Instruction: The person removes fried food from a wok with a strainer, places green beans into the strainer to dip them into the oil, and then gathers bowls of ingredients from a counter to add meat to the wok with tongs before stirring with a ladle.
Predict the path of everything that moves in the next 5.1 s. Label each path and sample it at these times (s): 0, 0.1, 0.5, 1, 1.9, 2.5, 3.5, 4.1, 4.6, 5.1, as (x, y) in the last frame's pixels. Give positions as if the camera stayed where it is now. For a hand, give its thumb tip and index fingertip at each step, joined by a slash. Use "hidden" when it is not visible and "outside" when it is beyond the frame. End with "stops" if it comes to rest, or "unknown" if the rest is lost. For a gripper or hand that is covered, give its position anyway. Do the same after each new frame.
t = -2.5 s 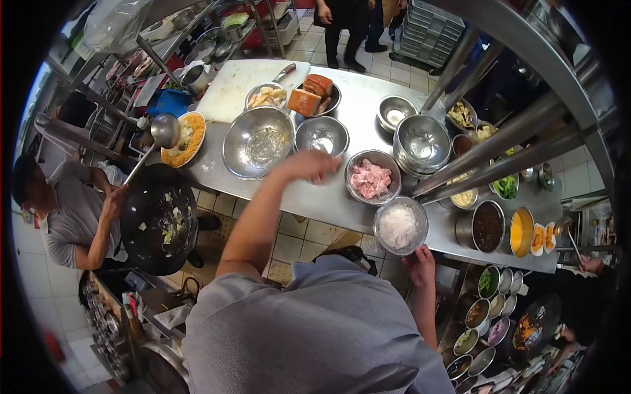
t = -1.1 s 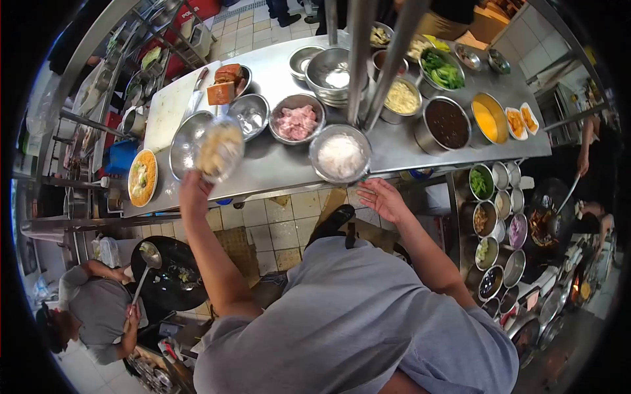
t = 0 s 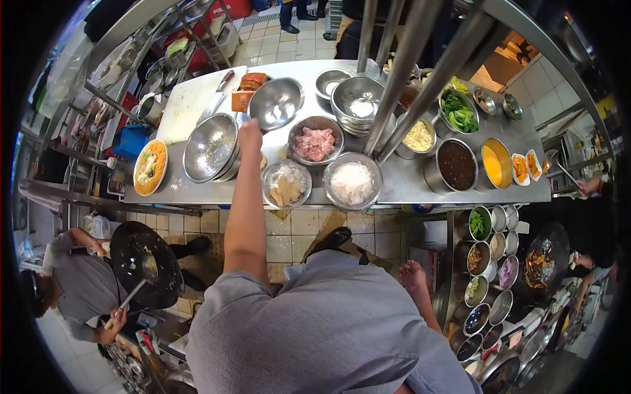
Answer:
empty medium steel bowl: (275, 103) (299, 89) (361, 98) stops
pale orange cloth: hidden hidden hidden hidden (411, 371) outside hidden hidden hidden hidden
left hand: (259, 116)/(263, 122) (270, 97)/(276, 105) (259, 150)/(257, 147) (267, 158)/(261, 152) (287, 128)/(292, 128) (409, 356)/(411, 352) outside outside outside outside
right hand: (413, 259)/(409, 259) (409, 252)/(406, 253) (348, 217)/(348, 216) (278, 147)/(274, 143) (411, 267)/(409, 264) (392, 367)/(393, 362) outside outside outside outside

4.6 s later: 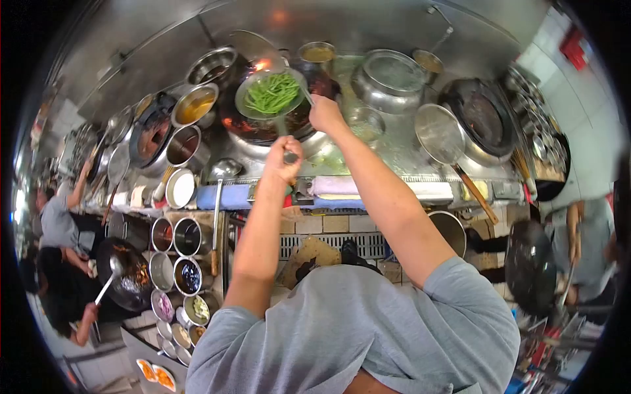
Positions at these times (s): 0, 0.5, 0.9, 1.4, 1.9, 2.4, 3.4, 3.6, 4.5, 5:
small floury steel bowl: outside outside outside outside outside outside outside outside outside (382, 384)
perforated steel strainer: (271, 95) (376, 95) (366, 123) (364, 122) (401, 157) (456, 390) (427, 323) (391, 195) (365, 119) (365, 119)
wire mesh skimmer: (258, 50) (373, 39) (387, 40) (374, 78) (391, 171) outside (448, 350) (409, 200) (370, 126) (370, 126)
green beans: (271, 94) (383, 94) (369, 122) (365, 123) (416, 165) outside outside stops
pale floured meat pieces: outside outside outside outside outside outside outside outside outside (383, 386)
left hand: (291, 133)/(288, 137) (378, 150)/(376, 153) (373, 174)/(370, 175) (357, 172)/(351, 174) (319, 221)/(320, 222) (389, 391)/outside (352, 324)/(353, 332) (321, 255)/(323, 258) (383, 385)/(378, 385) (384, 370)/(382, 369)
right hand: (315, 100)/(311, 96) (425, 126)/(423, 117) (432, 129)/(434, 117) (398, 158)/(400, 146) (377, 277)/(378, 268) outside outside (366, 328)/(372, 316) outside outside

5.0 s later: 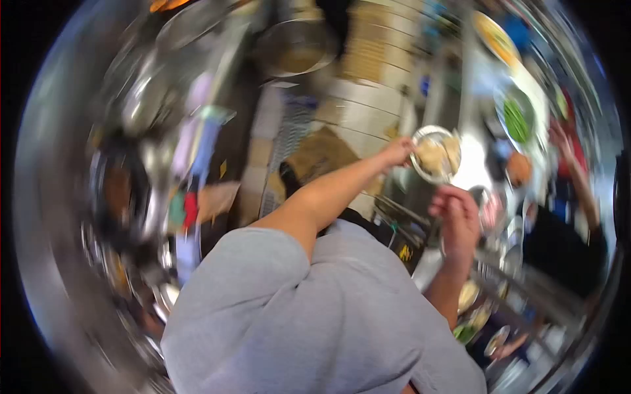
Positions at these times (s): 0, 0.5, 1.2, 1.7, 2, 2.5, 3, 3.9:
small floury steel bowl: (435, 155) (179, 230) (177, 249) (177, 249) (177, 249) (177, 249) (177, 249) (159, 272)
long steel tongs: hidden hidden hidden (243, 84) (219, 94) (217, 230) (137, 218) (102, 203)
pale orange cloth: (218, 200) hidden hidden (207, 205) (208, 211) stops
pale floured meat pieces: (437, 155) (177, 227) (175, 249) (175, 249) (175, 249) (175, 249) (175, 249) (155, 280)
left hand: (415, 146)/(413, 148) (181, 253)/(183, 249) (208, 269)/(212, 258) (209, 212)/(213, 210) (259, 200)/(263, 198) (217, 216)/(215, 205) (187, 251)/(190, 246) (166, 289)/(168, 290)
right hand: (453, 196)/(443, 185) (236, 108)/(237, 111) (268, 79)/(271, 77) (251, 61)/(257, 58) (222, 82)/(222, 75) (224, 173)/(219, 170) (141, 185)/(129, 185) (93, 179)/(86, 178)

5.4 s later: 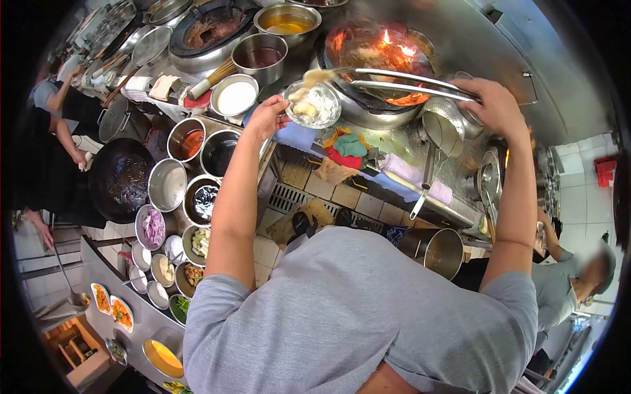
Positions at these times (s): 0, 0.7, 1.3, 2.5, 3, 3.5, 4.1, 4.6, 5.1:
small floury steel bowl: (312, 104) (316, 85) (316, 86) (312, 69) (313, 82) (322, 80) (324, 81) (315, 79) (318, 79)
long steel tongs: (404, 82) (377, 91) (417, 72) (373, 80) (414, 95) (402, 77) (431, 62) (424, 62) (400, 60)
pale floured meat pieces: (308, 101) (380, 65) stops
left hand: (288, 99)/(286, 102) (301, 88)/(298, 92) (298, 88)/(294, 92) (308, 83)/(304, 88) (299, 90)/(294, 94) (311, 84)/(306, 88) (308, 85)/(304, 87) (300, 81)/(296, 84) (306, 80)/(301, 84)
right hand: (464, 102)/(456, 80) (443, 100)/(433, 78) (451, 93)/(447, 78) (437, 88)/(429, 69) (457, 106)/(457, 94) (461, 93)/(455, 74) (488, 97)/(485, 77) (463, 87)/(463, 75) (468, 91)/(462, 72)

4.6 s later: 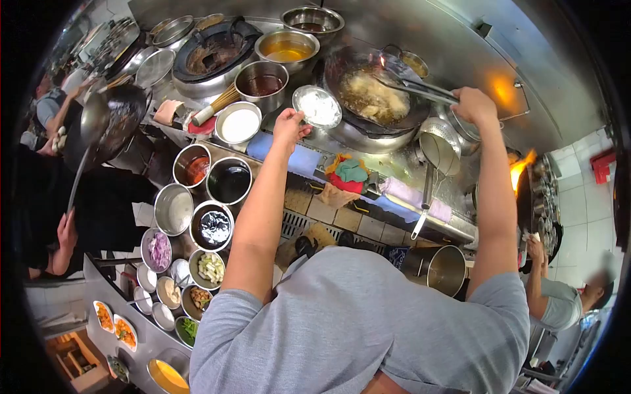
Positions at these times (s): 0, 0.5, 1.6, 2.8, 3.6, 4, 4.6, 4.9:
small floury steel bowl: (317, 107) (320, 107) (317, 100) (316, 98) (317, 153) (330, 384) outside hidden
long steel tongs: (419, 87) (397, 88) (397, 97) (388, 90) (413, 81) (301, 259) (274, 336) (304, 295)
left hand: (303, 110)/(299, 113) (307, 109)/(303, 112) (306, 107)/(302, 110) (300, 100)/(298, 103) (303, 177)/(305, 178) (337, 393)/(331, 393) outside (301, 363)/(301, 355)
right hand: (457, 109)/(456, 96) (460, 114)/(455, 95) (430, 112)/(432, 103) (445, 95)/(433, 76) (439, 101)/(437, 89) (360, 237)/(344, 229) (316, 311)/(298, 307) (356, 275)/(344, 266)

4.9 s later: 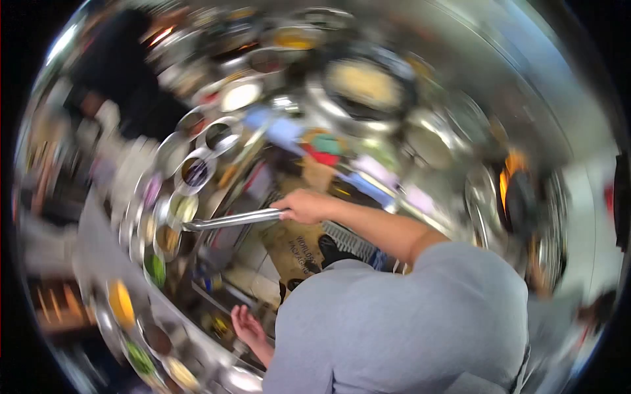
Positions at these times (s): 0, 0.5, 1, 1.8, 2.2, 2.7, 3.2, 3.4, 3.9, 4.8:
wire mesh skimmer: (429, 148) (429, 148) (429, 148) (429, 148) (429, 148) (428, 146) (431, 68) (415, 76) (372, 80) (402, 54)
long steel tongs: (235, 219) (482, 129) (485, 121) (421, 268) (398, 265) hidden hidden hidden hidden hidden
pale orange cloth: (317, 175) (317, 175) (317, 175) (319, 174) (293, 190) (318, 174) stops
left hand: (233, 314)/(236, 306) (230, 275)/(234, 273) (251, 279)/(251, 279) (315, 165)/(315, 166) (266, 214)/(262, 215) (257, 246)/(257, 245) (240, 234)/(243, 234) (239, 232)/(241, 232) (250, 249)/(251, 248) (260, 260)/(261, 259)
right hand: (288, 214)/(281, 205) (486, 149)/(491, 147) (494, 139)/(495, 139) (403, 296)/(416, 293) (396, 274)/(398, 279) (396, 198)/(401, 197) (452, 136)/(453, 126) (427, 117)/(425, 113) (390, 123)/(390, 121) (416, 109)/(416, 107)

